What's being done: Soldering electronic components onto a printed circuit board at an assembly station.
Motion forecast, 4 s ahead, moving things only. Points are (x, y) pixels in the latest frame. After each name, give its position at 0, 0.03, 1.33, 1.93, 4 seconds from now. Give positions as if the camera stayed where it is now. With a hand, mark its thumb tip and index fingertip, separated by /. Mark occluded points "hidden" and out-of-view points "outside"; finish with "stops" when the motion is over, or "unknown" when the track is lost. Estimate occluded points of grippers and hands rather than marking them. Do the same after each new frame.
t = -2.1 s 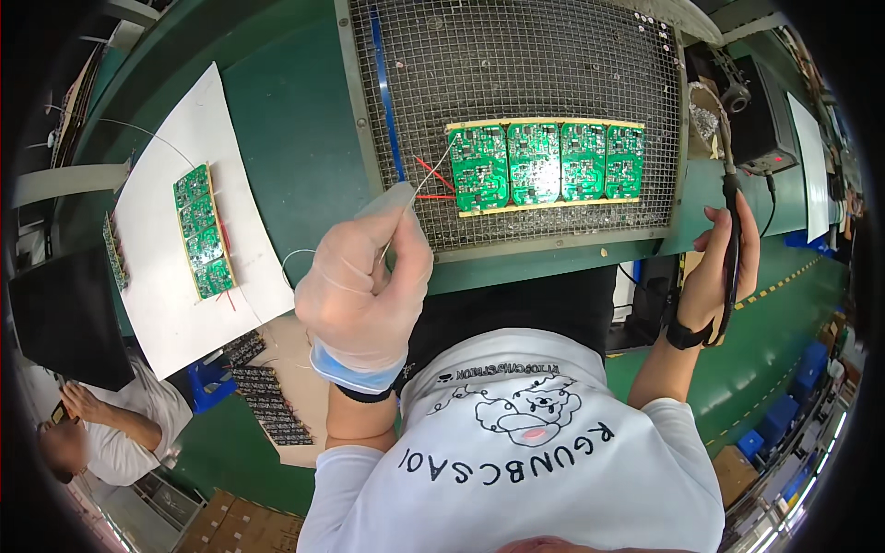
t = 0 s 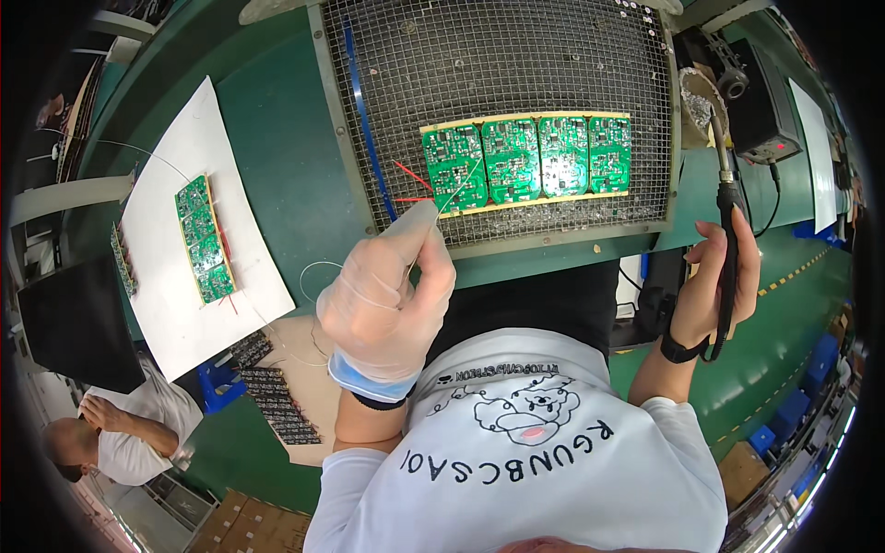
black-handled soldering iron: (726, 196) (726, 196) (702, 158) hidden hidden
thin silver solder wire: (437, 216) (437, 215) (397, 216) stops
left hand: (420, 233)/(422, 221) (421, 233)/(423, 221) (385, 239)/(380, 228) stops
right hand: (715, 230)/(733, 205) (716, 230)/(733, 205) (693, 188)/(699, 162) unknown

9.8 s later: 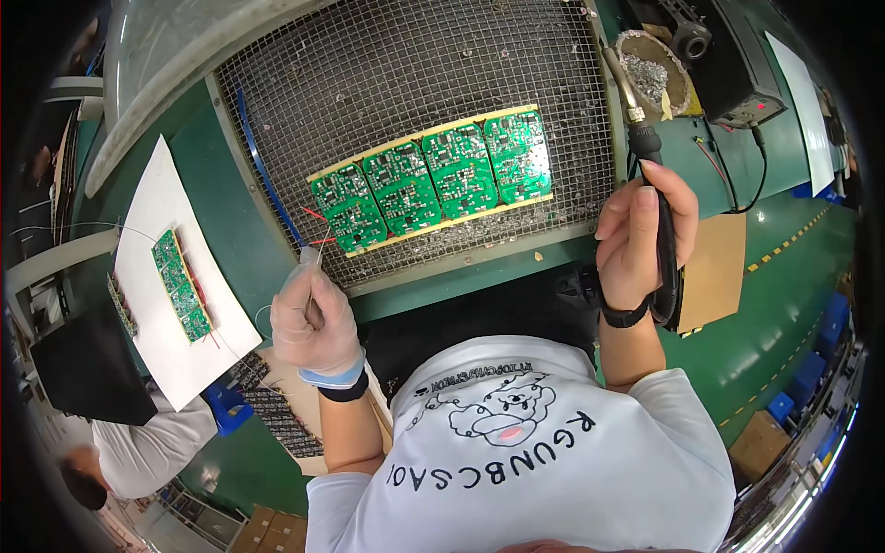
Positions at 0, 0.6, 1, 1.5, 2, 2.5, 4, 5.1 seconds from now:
green four-section circuit board panel: (430, 178) (430, 178) (430, 178) (428, 177) (423, 268) (418, 284) (499, 178) (462, 169)
black-handled soldering iron: (644, 145) (643, 145) (651, 138) (591, 121) (671, 198) (645, 187) (650, 168) (622, 158)
thin silver solder wire: (318, 256) (315, 256) (278, 251) (307, 181) hidden hidden (382, 201) (341, 188)
left hand: (316, 274)/(309, 264) (312, 275)/(304, 267) (293, 283)/(278, 264) (364, 260)/(318, 208) (347, 319)/(276, 280) (356, 350)/(275, 315) (412, 266)/(377, 209) (378, 259)/(339, 216)
right hand: (643, 193)/(643, 161) (639, 196)/(639, 162) (638, 188)/(631, 156) (547, 199)/(564, 154) (577, 327)/(645, 258) (588, 299)/(635, 237) (615, 177)/(637, 144) (575, 165)/(588, 139)

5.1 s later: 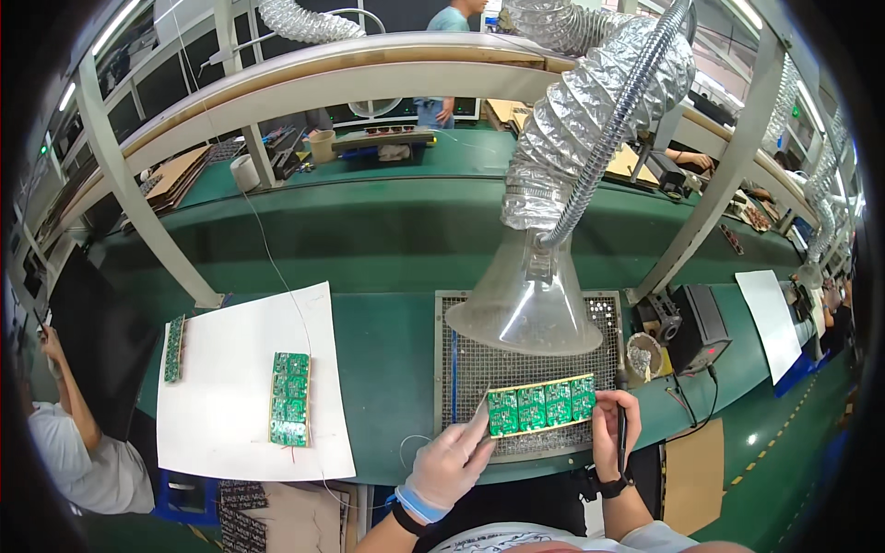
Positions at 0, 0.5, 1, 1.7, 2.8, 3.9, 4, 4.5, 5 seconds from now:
green four-section circuit board panel: (542, 406) (531, 403) (537, 403) (535, 403) (552, 431) stops
black-handled soldering iron: (621, 404) (613, 392) (607, 383) (612, 379) (639, 389) (644, 395) stops
thin silver solder wire: (483, 400) hidden hidden (468, 393) (469, 439) (469, 470) (467, 470) stops
left hand: (484, 446)/(482, 413) (349, 459)/(328, 426) (329, 479)/(296, 451) (501, 447)/(471, 402) (513, 471)/(494, 432) (510, 472)/(486, 432) (508, 471)/(483, 432) (508, 471)/(481, 431) (503, 469)/(475, 428)
right hand: (595, 410)/(605, 395) (589, 408)/(597, 394) (585, 406)/(593, 392) (584, 411)/(593, 390) (607, 444)/(641, 398) (611, 455)/(646, 401) unknown

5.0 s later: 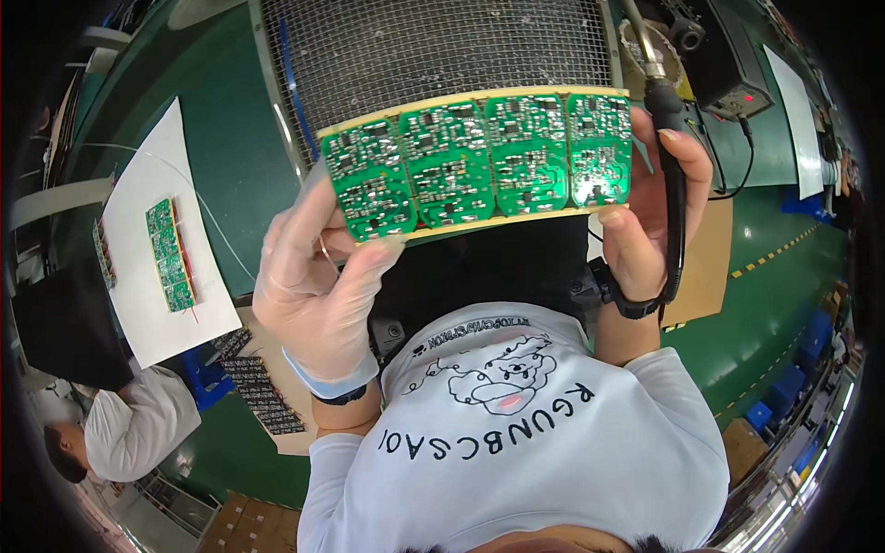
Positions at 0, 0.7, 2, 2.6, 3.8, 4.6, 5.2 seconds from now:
green four-section circuit board panel: (476, 163) (446, 171) (460, 185) (488, 181) (555, 181) (572, 13) outside
black-handled soldering iron: (665, 108) (665, 109) (664, 116) (654, 109) (607, 141) hidden hidden
thin silver solder wire: (322, 243) (318, 241) (326, 245) (334, 250) hidden (259, 201) (262, 192)
left hand: (401, 235)/(329, 171) (379, 234)/(318, 176) (390, 240)/(324, 181) (416, 250)/(342, 183) (420, 263)/(359, 180) (292, 214)/(262, 189) (294, 214)/(264, 187)
right hand: (596, 214)/(670, 126) (587, 229)/(661, 136) (599, 249)/(657, 149) (607, 219)/(653, 132) (657, 202)/(617, 134) unknown

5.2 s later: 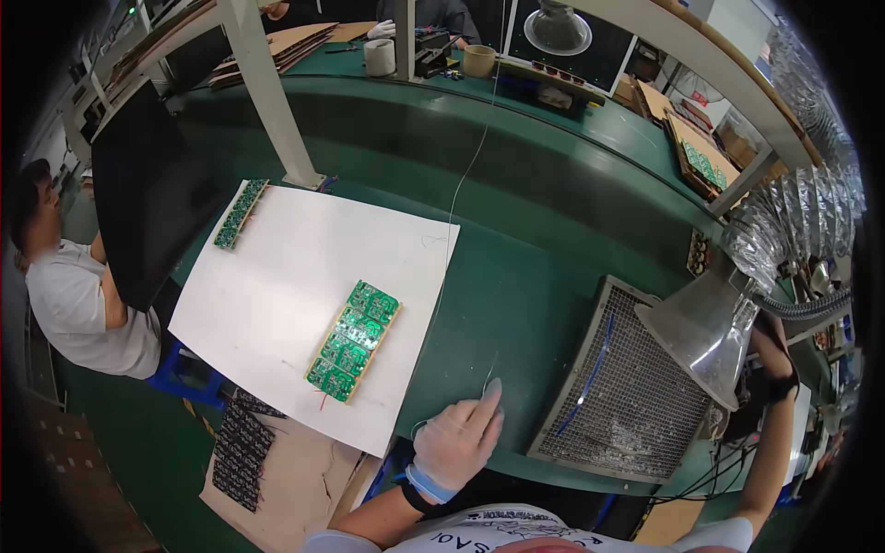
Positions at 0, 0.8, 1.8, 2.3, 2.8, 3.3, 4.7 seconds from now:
black-handled soldering iron: hidden (689, 446) (690, 462) (687, 455) (680, 452) (680, 452) (672, 454)
thin silver solder wire: (487, 383) (489, 383) (497, 389) (488, 385) (500, 368) (528, 457) hidden
left hand: (496, 416)/(499, 386) (498, 414)/(501, 386) (498, 419)/(507, 392) (493, 413)/(502, 390) (508, 400)/(525, 369) (513, 491)/(548, 452) unknown
right hand: (750, 325)/(754, 300) (667, 467)/(681, 453) (670, 470)/(680, 457) (664, 465)/(674, 453) (658, 462)/(669, 454) (656, 463)/(665, 455) (652, 467)/(658, 458)

